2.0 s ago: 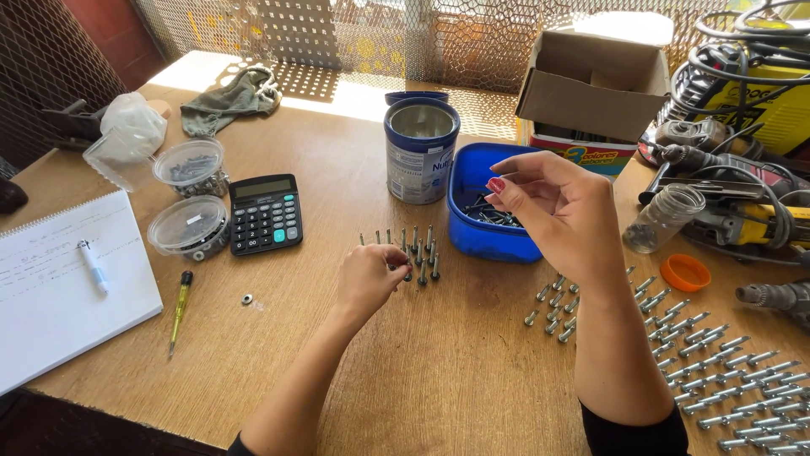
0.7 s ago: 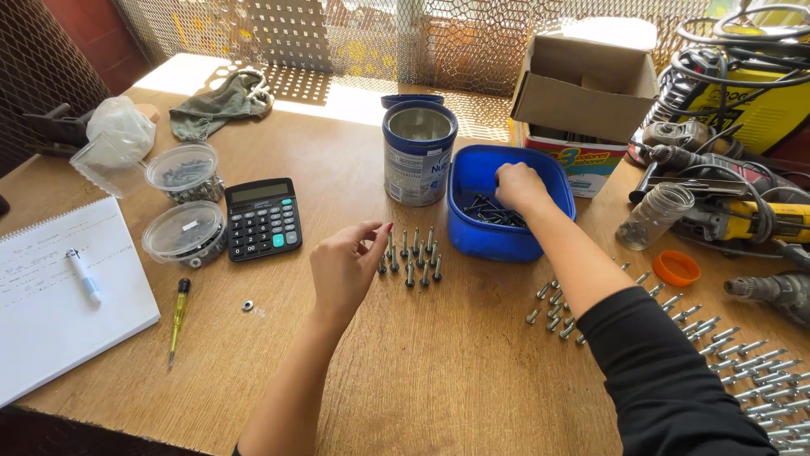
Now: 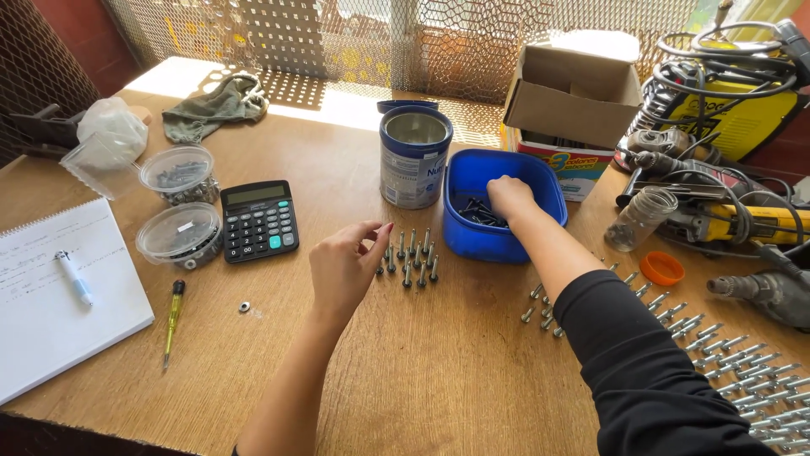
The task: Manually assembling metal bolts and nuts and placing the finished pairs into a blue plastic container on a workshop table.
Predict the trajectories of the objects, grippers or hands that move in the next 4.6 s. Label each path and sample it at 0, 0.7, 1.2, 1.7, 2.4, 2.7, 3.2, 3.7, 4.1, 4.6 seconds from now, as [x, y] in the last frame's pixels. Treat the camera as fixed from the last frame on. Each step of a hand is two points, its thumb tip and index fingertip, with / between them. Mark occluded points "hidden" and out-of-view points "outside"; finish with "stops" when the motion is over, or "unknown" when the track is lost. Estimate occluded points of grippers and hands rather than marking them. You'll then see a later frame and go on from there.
silver bolt: hidden [487, 170] [411, 208] [400, 222] [395, 281] stops
left hand: [387, 229]/[383, 226] [393, 231]/[387, 222] [405, 239]/[401, 217] [388, 227]/[381, 218] [397, 270]/[401, 265] [400, 273]/[402, 267] [400, 260]/[397, 252] [380, 220]/[378, 217] [388, 226]/[385, 223] [391, 227]/[388, 225]
right hand: [501, 199]/[497, 199] [491, 160]/[491, 154] [435, 200]/[433, 190] [417, 219]/[411, 212] [462, 202]/[456, 193] [478, 201]/[468, 191] [479, 206]/[473, 195] [461, 212]/[480, 196] [467, 218]/[478, 208] [481, 207]/[487, 200]

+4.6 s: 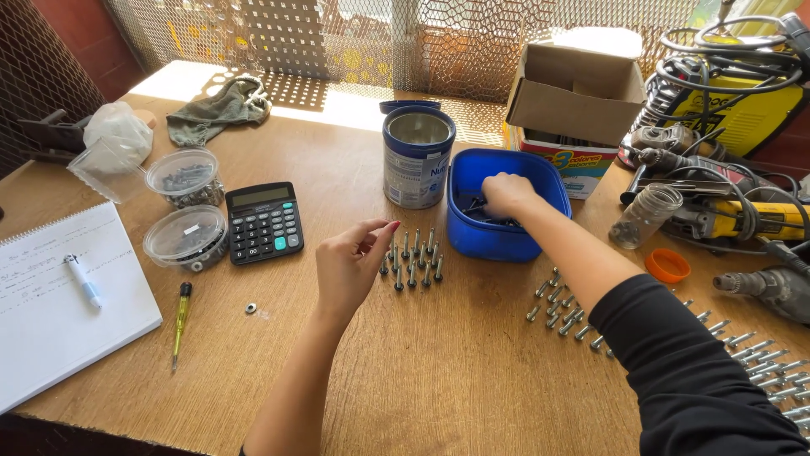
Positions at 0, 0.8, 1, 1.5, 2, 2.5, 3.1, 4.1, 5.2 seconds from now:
silver bolt: hidden [448, 202] [425, 231] [409, 246] [378, 277] stops
left hand: [394, 228]/[391, 226] [411, 242]/[403, 228] [416, 242]/[411, 231] [402, 253]/[396, 241] [380, 275]/[382, 265] [381, 282]/[384, 277] [383, 246]/[376, 242] [393, 247]/[388, 234] [404, 253]/[401, 238]
right hand: [484, 207]/[489, 199] [452, 179]/[452, 182] [428, 212]/[428, 212] [412, 230]/[408, 232] [439, 208]/[437, 208] [464, 194]/[461, 194] [497, 154]/[501, 151] [503, 208]/[501, 204] [432, 217]/[430, 209]

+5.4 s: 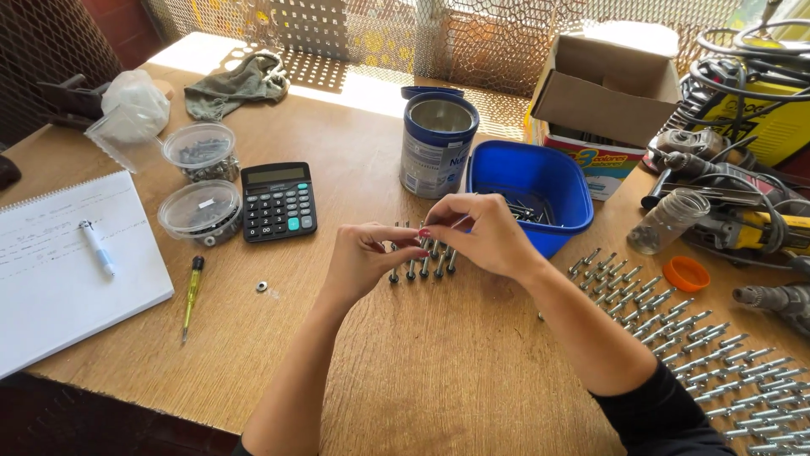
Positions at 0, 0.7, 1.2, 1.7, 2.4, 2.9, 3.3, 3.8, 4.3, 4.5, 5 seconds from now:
silver bolt: [424, 239] [376, 259] [379, 273] [379, 270] hidden hidden hidden hidden hidden hidden hidden
silver bolt: hidden hidden hidden hidden hidden hidden hidden [492, 179] [429, 237] [423, 247] [389, 280]
left hand: [428, 253]/[423, 235] [378, 262]/[378, 250] [382, 275]/[384, 265] [386, 252]/[381, 239] [407, 227]/[403, 220] [410, 233]/[405, 224] [410, 234]/[406, 225] [414, 234]/[411, 225] [422, 250]/[422, 241] [420, 260]/[421, 251] [387, 285]/[393, 274]
right hand: [425, 233]/[422, 223] [436, 223]/[431, 227] [456, 220]/[451, 225] [491, 196]/[484, 202] [481, 206]/[486, 193] [495, 210]/[498, 205] [508, 205]/[504, 200] [500, 167]/[499, 166] [429, 240]/[427, 223] [426, 248]/[422, 235] [453, 233]/[447, 229]

